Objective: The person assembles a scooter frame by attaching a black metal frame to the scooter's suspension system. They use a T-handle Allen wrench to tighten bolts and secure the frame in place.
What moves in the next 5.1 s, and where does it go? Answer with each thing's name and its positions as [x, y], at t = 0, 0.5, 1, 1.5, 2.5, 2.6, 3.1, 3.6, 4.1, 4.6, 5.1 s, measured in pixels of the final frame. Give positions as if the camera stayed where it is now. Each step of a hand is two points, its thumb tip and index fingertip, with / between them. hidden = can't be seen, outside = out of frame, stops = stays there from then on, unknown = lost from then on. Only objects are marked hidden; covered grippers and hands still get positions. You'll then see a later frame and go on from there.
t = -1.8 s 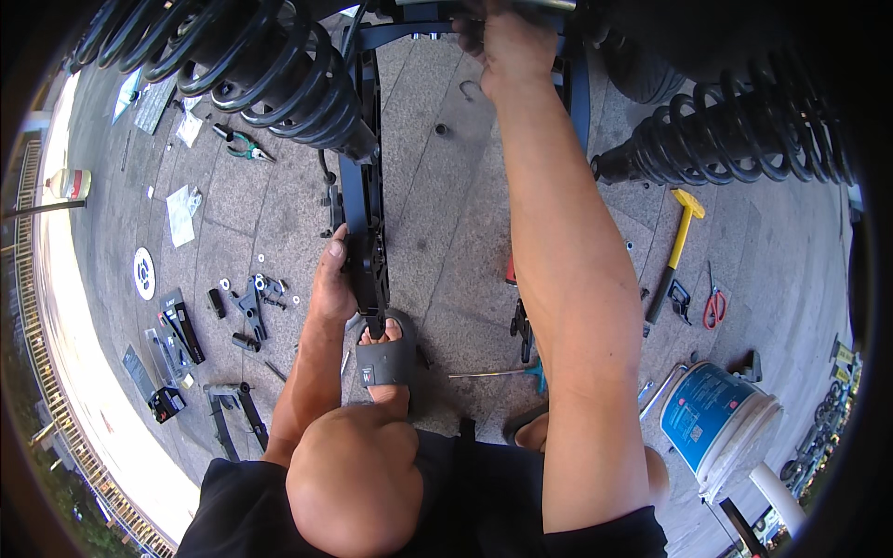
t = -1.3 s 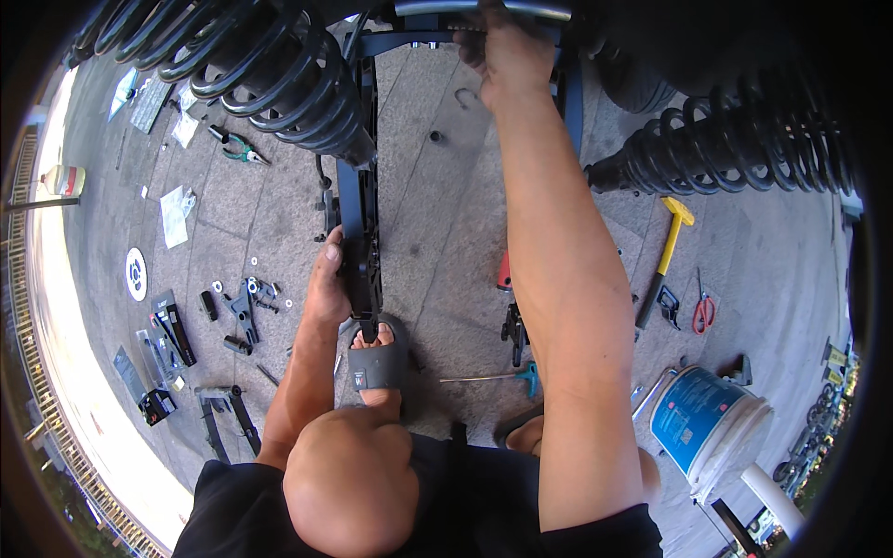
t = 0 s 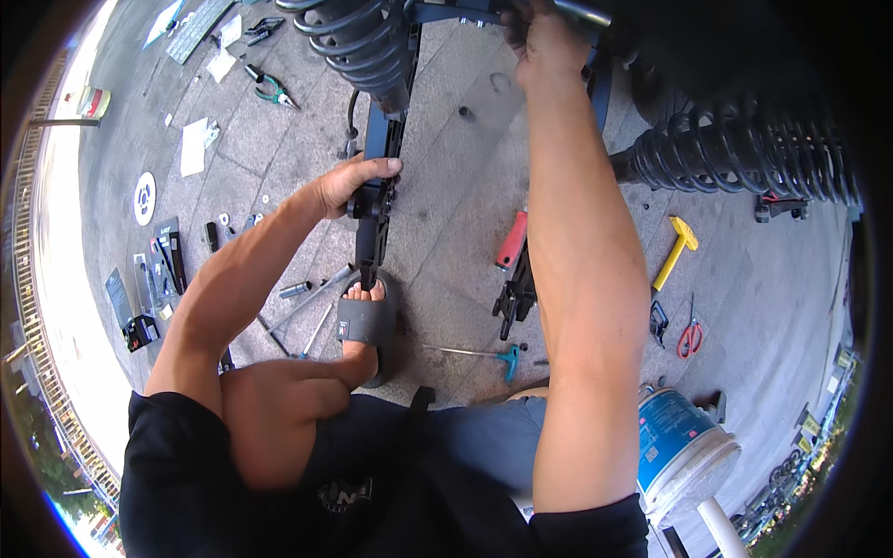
silver metal spacer tube: [561, 6] [560, 6] [567, 12] [567, 13] outside outside outside [538, 0] outside outside outside

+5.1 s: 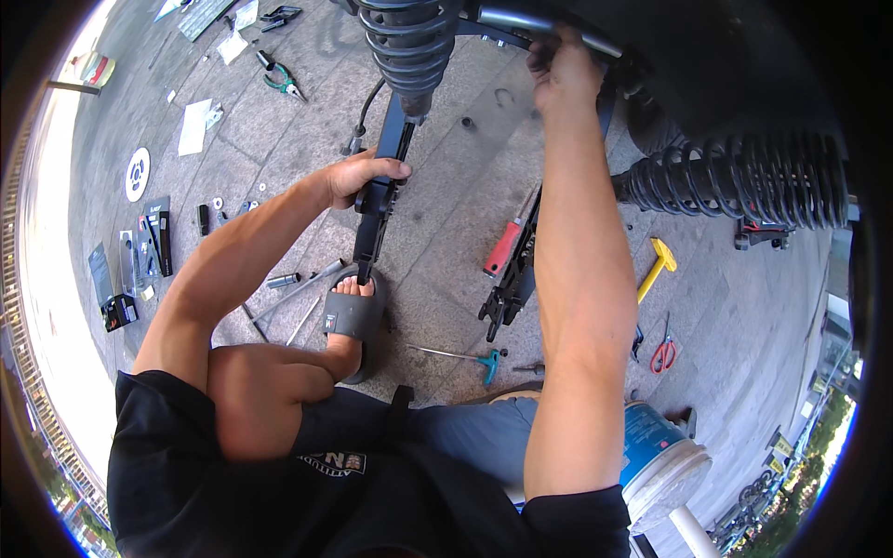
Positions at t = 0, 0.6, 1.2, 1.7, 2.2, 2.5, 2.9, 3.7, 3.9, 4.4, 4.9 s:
silver metal spacer tube: [554, 28] [442, 234] [440, 244] [456, 250] stops
left hand: [409, 169]/[403, 168] [402, 169]/[398, 168] [403, 174]/[397, 159] [409, 166]/[398, 156] [393, 176]/[395, 157] [394, 178]/[397, 157] [396, 180]/[403, 162] [396, 178]/[395, 158] [395, 178]/[396, 156] [401, 167]/[394, 150] [394, 179]/[395, 152]
right hand: [556, 26]/[553, 31] [430, 231]/[449, 229] [438, 194]/[455, 190] [496, 38]/[532, 8] [518, 32]/[512, 31] [511, 25]/[504, 18] [515, 21]/[507, 18] [511, 22]/[505, 24] [512, 22]/[502, 30] [501, 23]/[497, 29] [464, 87]/[506, 86]

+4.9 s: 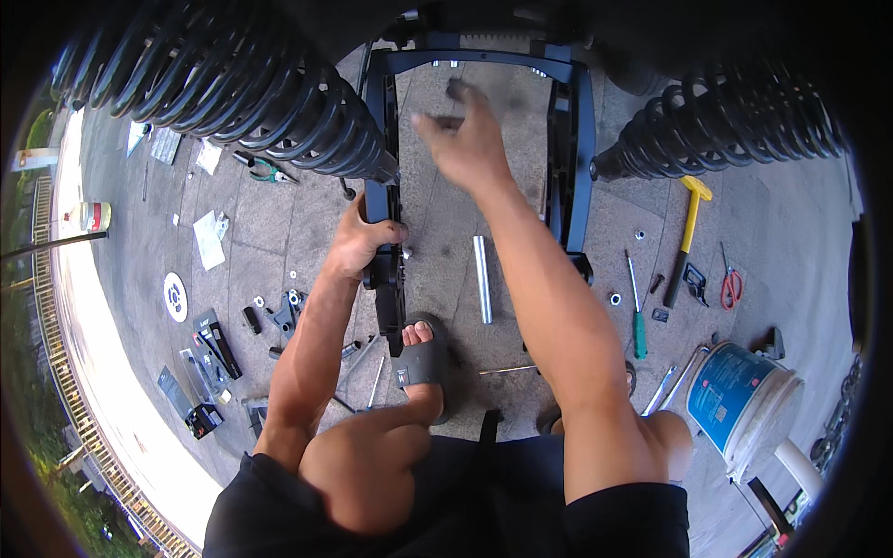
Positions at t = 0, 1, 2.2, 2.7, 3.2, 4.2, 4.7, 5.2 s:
left hand: [402, 234]/[393, 204] [282, 129]/[293, 129] [306, 12]/[325, 12] [290, 18]/[310, 17] [291, 25]/[311, 22] [292, 16]/[314, 13] stops
right hand: [426, 117]/[467, 94] [557, 192]/[559, 192] [552, 200]/[560, 186] [561, 187]/[566, 174] [558, 183]/[564, 165] [553, 190]/[558, 172] [550, 179]/[555, 177] [548, 176]/[553, 174]

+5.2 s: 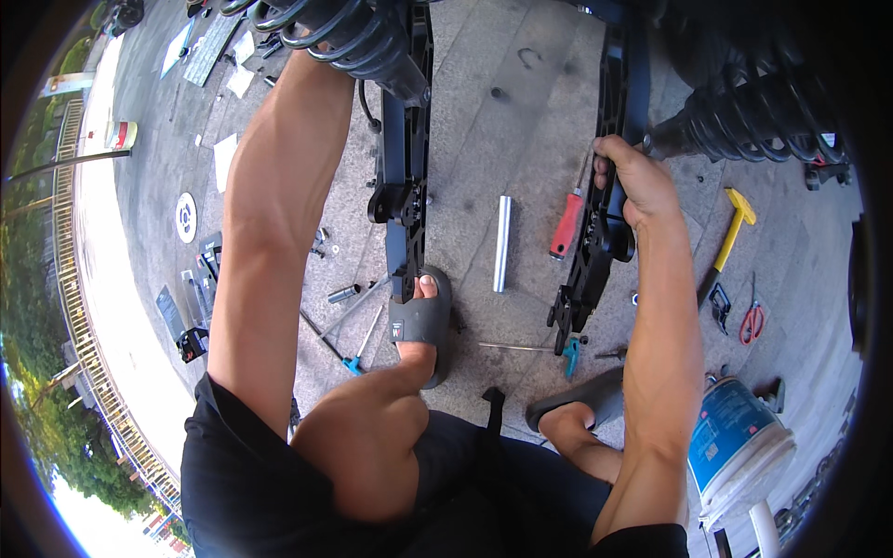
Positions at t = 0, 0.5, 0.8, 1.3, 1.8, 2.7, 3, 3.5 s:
left hand: outside [335, 86]/[352, 80] [405, 232]/[412, 187] [425, 237]/[420, 219] [423, 240]/[420, 221] [432, 249]/[424, 219] [430, 249]/[424, 205] [427, 246]/[423, 200]
right hand: [594, 144]/[600, 144] [596, 141]/[598, 143] [594, 145]/[599, 149] [594, 153]/[605, 171] [495, 3]/outside [480, 8]/outside [533, 124]/[559, 87] [658, 245]/[659, 236]

